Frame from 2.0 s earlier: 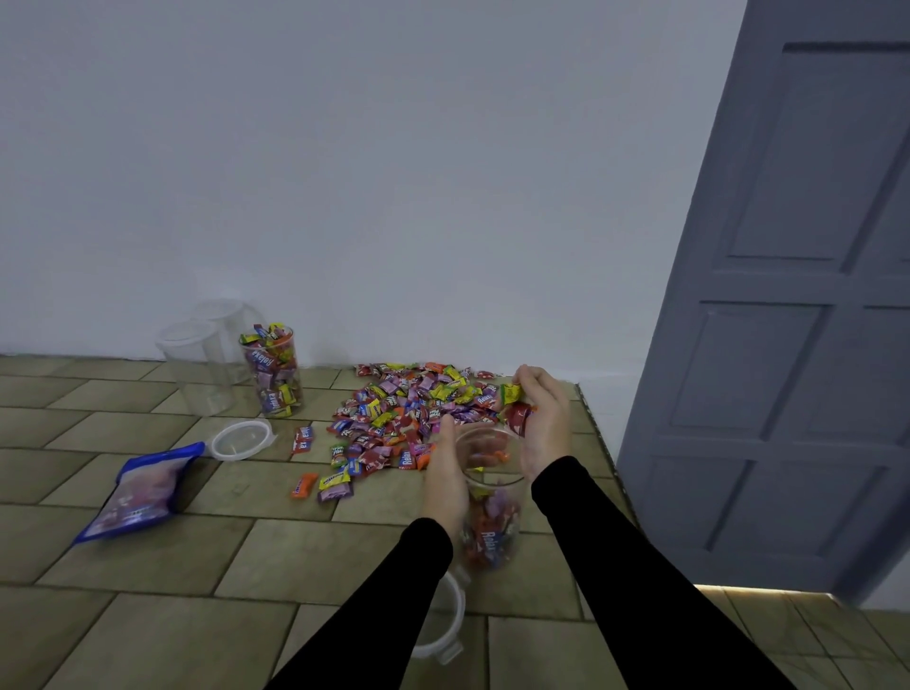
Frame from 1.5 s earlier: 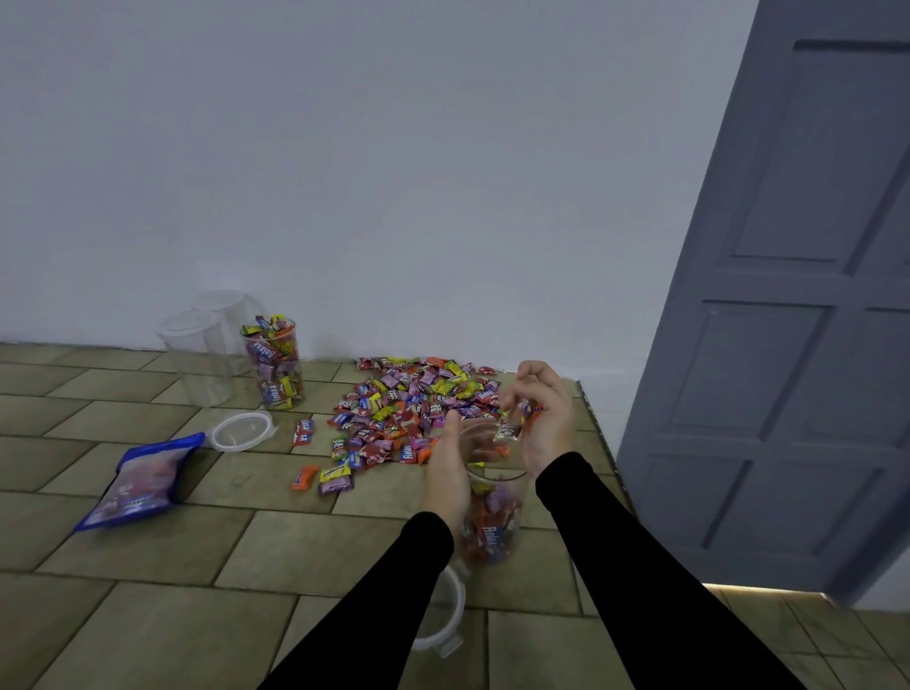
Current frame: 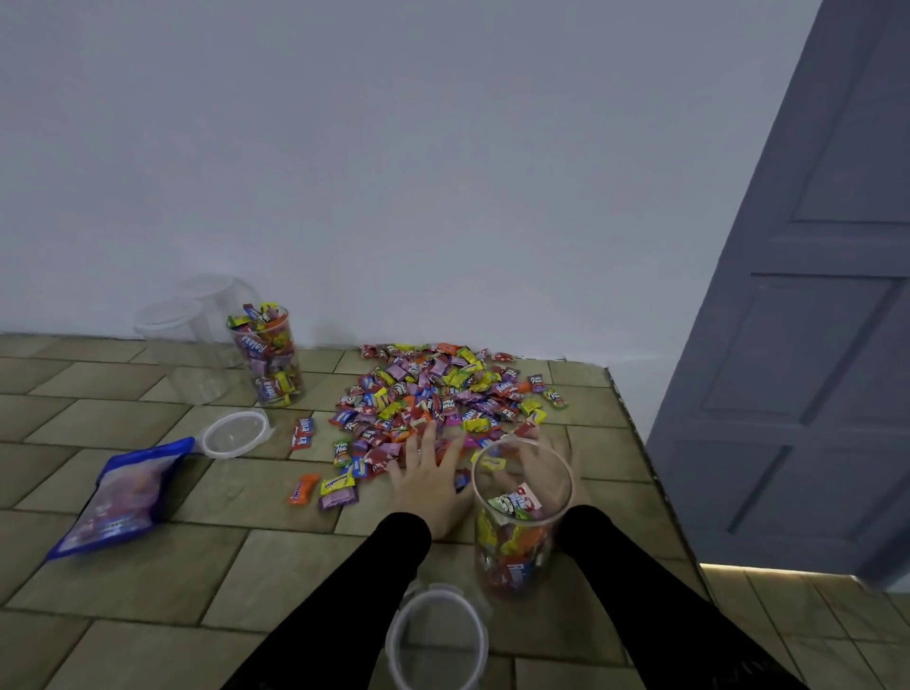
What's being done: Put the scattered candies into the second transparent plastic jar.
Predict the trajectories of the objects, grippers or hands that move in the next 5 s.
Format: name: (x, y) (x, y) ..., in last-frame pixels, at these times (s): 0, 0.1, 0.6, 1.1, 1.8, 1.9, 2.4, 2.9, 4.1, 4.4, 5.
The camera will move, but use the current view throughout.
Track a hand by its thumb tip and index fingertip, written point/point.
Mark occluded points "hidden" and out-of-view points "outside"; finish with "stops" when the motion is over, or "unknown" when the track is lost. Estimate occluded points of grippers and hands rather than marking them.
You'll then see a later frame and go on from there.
handful of wrapped candies: hidden hidden hidden hidden (450, 404) (447, 398) (472, 411) (469, 418) hidden hidden hidden
handful of wrapped candies: hidden hidden hidden (494, 437) (540, 406) (549, 397) (554, 409) (542, 412) (529, 415) hidden hidden
left hand: (481, 474)/(459, 428) (486, 474)/(463, 430) (487, 448)/(466, 429) (466, 437)/(469, 437) (450, 395)/(467, 394) (450, 385)/(466, 383) (474, 387)/(498, 384) (492, 401)/(504, 387) (458, 417)/(526, 452) (462, 418)/(520, 447) (462, 421)/(519, 447)
right hand: (504, 469)/(520, 452) (496, 455)/(516, 458) (484, 437)/(491, 420) (490, 418)/(503, 444) (548, 360)/(537, 410) (563, 347)/(543, 396) (584, 350)/(549, 400) (563, 357)/(538, 415) (530, 387)/(526, 407) (504, 422)/(502, 432) (497, 473)/(504, 474)

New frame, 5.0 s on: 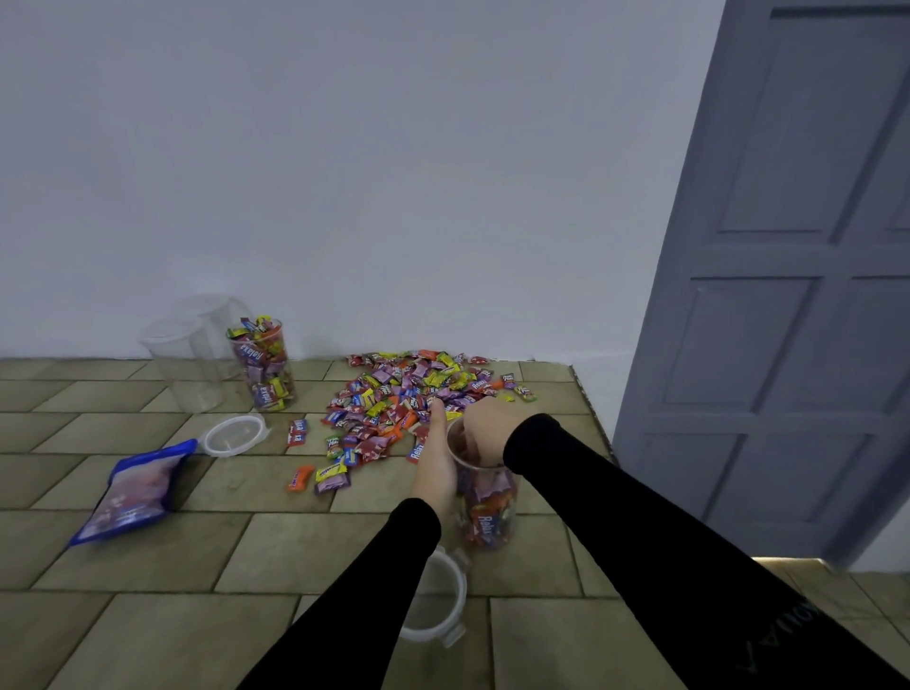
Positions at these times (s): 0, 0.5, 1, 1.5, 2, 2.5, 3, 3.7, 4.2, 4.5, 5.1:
handful of wrapped candies: hidden hidden hidden hidden hidden (347, 394) (355, 349) (430, 345) (447, 367) (451, 365) hidden
handful of wrapped candies: hidden hidden hidden hidden hidden (384, 375) (385, 315) (503, 341) (519, 368) (513, 360) (511, 361)
left hand: (436, 402)/(486, 425) (444, 393)/(457, 410) (369, 401)/(354, 395) (364, 405)/(344, 387) (348, 402)/(345, 397) (346, 396)/(344, 393) (362, 345)/(362, 355) (442, 334)/(436, 335) (460, 350)/(456, 354) (464, 355)/(461, 353) (465, 395)/(478, 373)
right hand: (467, 443)/(474, 446) (452, 371)/(463, 377) (395, 375)/(410, 376) (368, 385)/(381, 371) (373, 393)/(390, 380) (386, 381)/(391, 363) (385, 319)/(384, 311) (474, 339)/(476, 338) (492, 358)/(495, 351) (488, 354)/(491, 349) (483, 355)/(485, 348)

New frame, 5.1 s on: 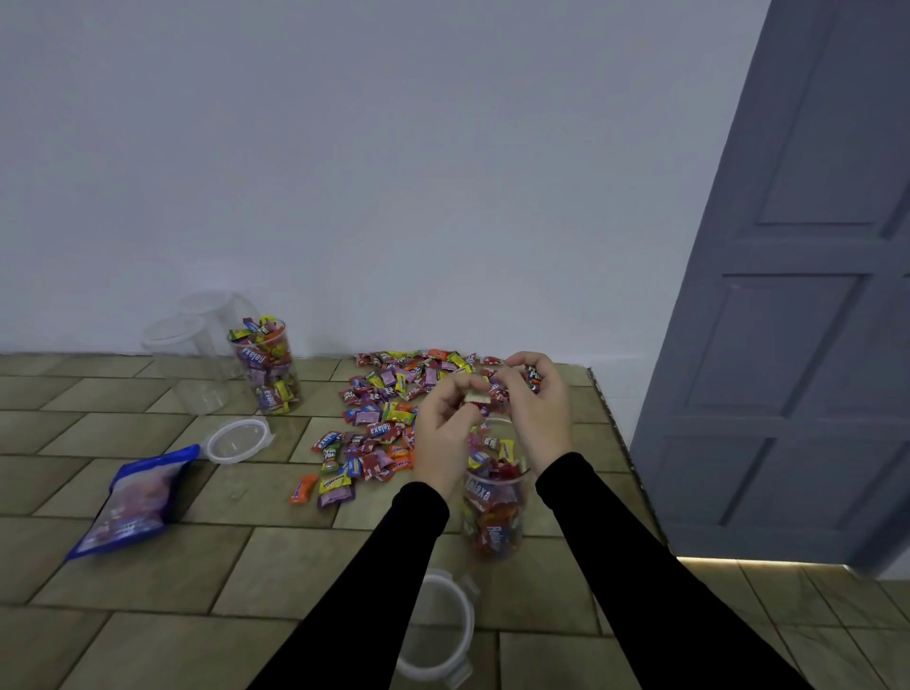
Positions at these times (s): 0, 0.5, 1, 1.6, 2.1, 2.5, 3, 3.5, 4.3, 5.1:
handful of wrapped candies: hidden hidden hidden hidden hidden hidden hidden hidden (447, 401) (454, 350)
handful of wrapped candies: hidden hidden hidden hidden hidden hidden hidden (498, 399) (493, 378) (512, 319)
left hand: (477, 416)/(492, 392) (450, 399)/(498, 416) (451, 398)/(504, 424) (449, 397)/(505, 427) (483, 465)/(463, 415) (494, 428)/(479, 400) (484, 408)/(473, 394) (473, 411)/(466, 396) (435, 386)/(447, 385) (442, 335)/(456, 321)
right hand: (498, 371)/(500, 364) (503, 375)/(509, 357) (490, 407)/(475, 403) (517, 356)/(496, 358) (481, 440)/(498, 428) (484, 413)/(499, 392) (479, 392)/(492, 381) (485, 394)/(494, 401) (474, 376)/(479, 379) (496, 309)/(489, 314)

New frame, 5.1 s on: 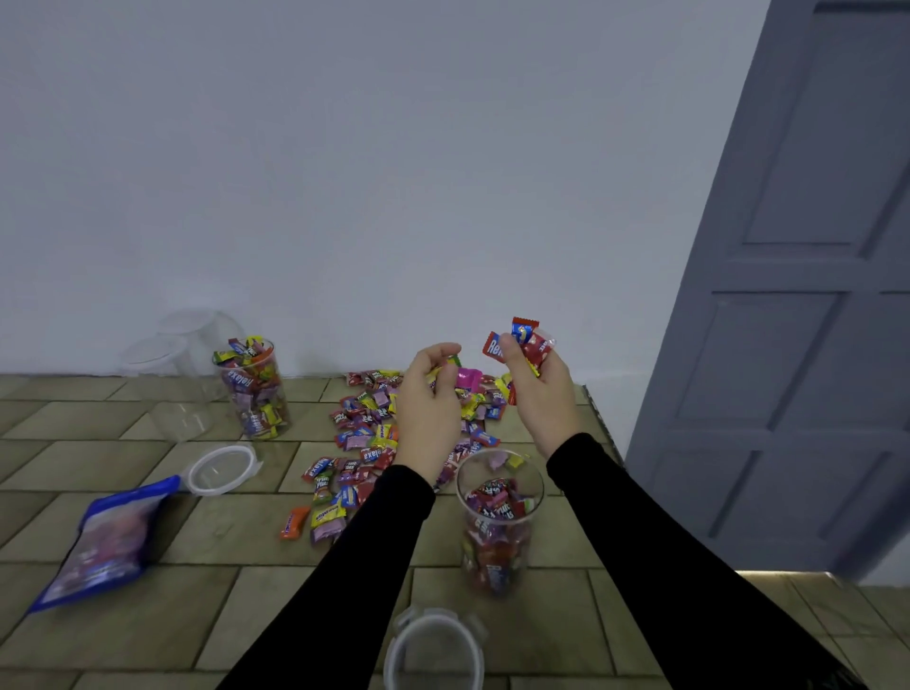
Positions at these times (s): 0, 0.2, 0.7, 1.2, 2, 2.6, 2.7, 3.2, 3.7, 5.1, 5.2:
clear plastic jar: (498, 524) (498, 524) (498, 524) (498, 524) (498, 524) (485, 510) stops
handful of wrapped candies: (459, 377) (470, 384) (481, 416) (460, 423) hidden hidden hidden hidden hidden hidden hidden
handful of wrapped candies: (520, 344) (534, 354) (557, 381) (553, 382) (552, 385) (508, 390) (504, 393) (498, 406) hidden hidden hidden
left hand: (447, 362)/(461, 347) (459, 370)/(474, 355) (468, 396)/(484, 388) (482, 401)/(476, 388) (448, 401)/(484, 409) (431, 422)/(490, 444) (432, 419)/(492, 441) (431, 415)/(481, 435) (428, 416)/(477, 437) (428, 425)/(463, 445) (441, 443)/(455, 455)
right hand: (504, 335)/(496, 339) (520, 341)/(508, 348) (554, 363)/(537, 379) (550, 364)/(535, 381) (547, 369)/(535, 379) (495, 388)/(486, 386) (489, 390)/(483, 390) (474, 411)/(477, 399) (447, 403)/(462, 423) (499, 401)/(499, 409) (504, 430)/(504, 433)

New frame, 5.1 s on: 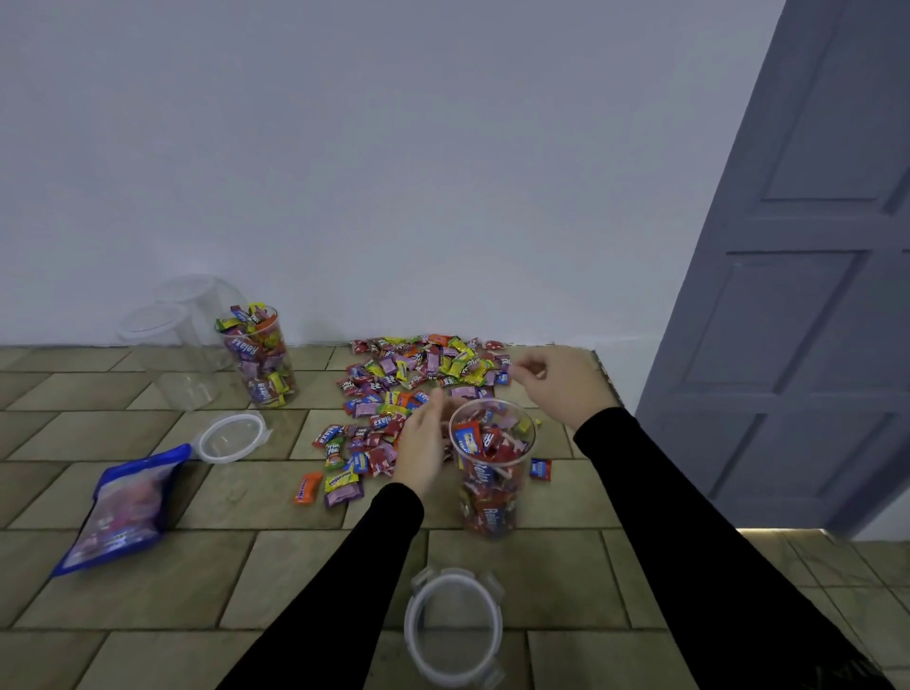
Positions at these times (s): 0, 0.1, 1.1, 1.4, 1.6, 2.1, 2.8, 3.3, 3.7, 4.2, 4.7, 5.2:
handful of wrapped candies: hidden hidden hidden hidden hidden (439, 352) (446, 339) (451, 371) (459, 389) hidden hidden hidden
handful of wrapped candies: hidden hidden hidden hidden (491, 386) (508, 346) (508, 328) (525, 331) (522, 329) (520, 331) (516, 371) hidden
left hand: (439, 389)/(474, 409) (452, 407)/(465, 419) (467, 405)/(456, 390) (465, 396)/(455, 397) (462, 390)/(453, 393) (448, 345)/(445, 363) (448, 336)/(458, 347) (466, 361)/(476, 371) (477, 387)/(484, 375) (441, 366)/(484, 372) (437, 361)/(497, 385) (437, 361)/(496, 388)
right hand: (511, 364)/(510, 372) (515, 394)/(514, 397) (475, 404)/(478, 390) (475, 396)/(486, 399) (485, 387)/(494, 397) (512, 333)/(512, 354) (524, 314)/(512, 349) (543, 326)/(520, 345) (540, 323)/(520, 350) (539, 323)/(516, 345) (514, 351)/(512, 367) (501, 347)/(490, 360)

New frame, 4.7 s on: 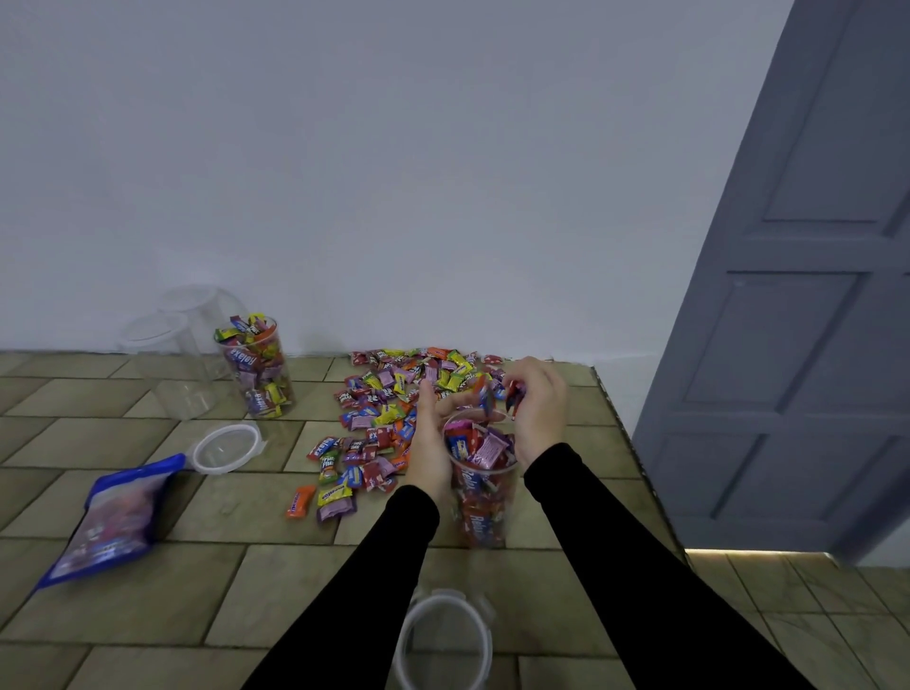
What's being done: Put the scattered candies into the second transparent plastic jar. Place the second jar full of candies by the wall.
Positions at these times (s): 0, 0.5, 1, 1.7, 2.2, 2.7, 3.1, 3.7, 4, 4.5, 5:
clear plastic jar: (482, 479) (482, 479) (482, 479) (480, 479) (479, 476) (484, 469) (480, 471) (481, 481) (419, 413) (342, 352) (317, 333)
round clear clip lid: (444, 644) (444, 644) (444, 644) (444, 644) (444, 644) (444, 644) (434, 626) (416, 574) (354, 496) (302, 424) (326, 436)
left hand: (433, 378)/(494, 403) (433, 378)/(492, 406) (428, 379)/(488, 406) (427, 381)/(484, 404) (429, 382)/(490, 409) (415, 402)/(455, 425) (456, 600)/(443, 587) (415, 549)/(405, 540) (327, 473)/(329, 467) (253, 402)/(267, 399) (280, 403)/(288, 406)
right hand: (511, 369)/(508, 385) (498, 365)/(486, 378) (466, 394)/(470, 395) (470, 428)/(459, 393) (472, 419)/(463, 411) (456, 475)/(514, 382) (451, 480)/(511, 405) (447, 489)/(507, 417) (381, 411)/(445, 350) (302, 338)/(355, 298) (281, 326)/(328, 295)

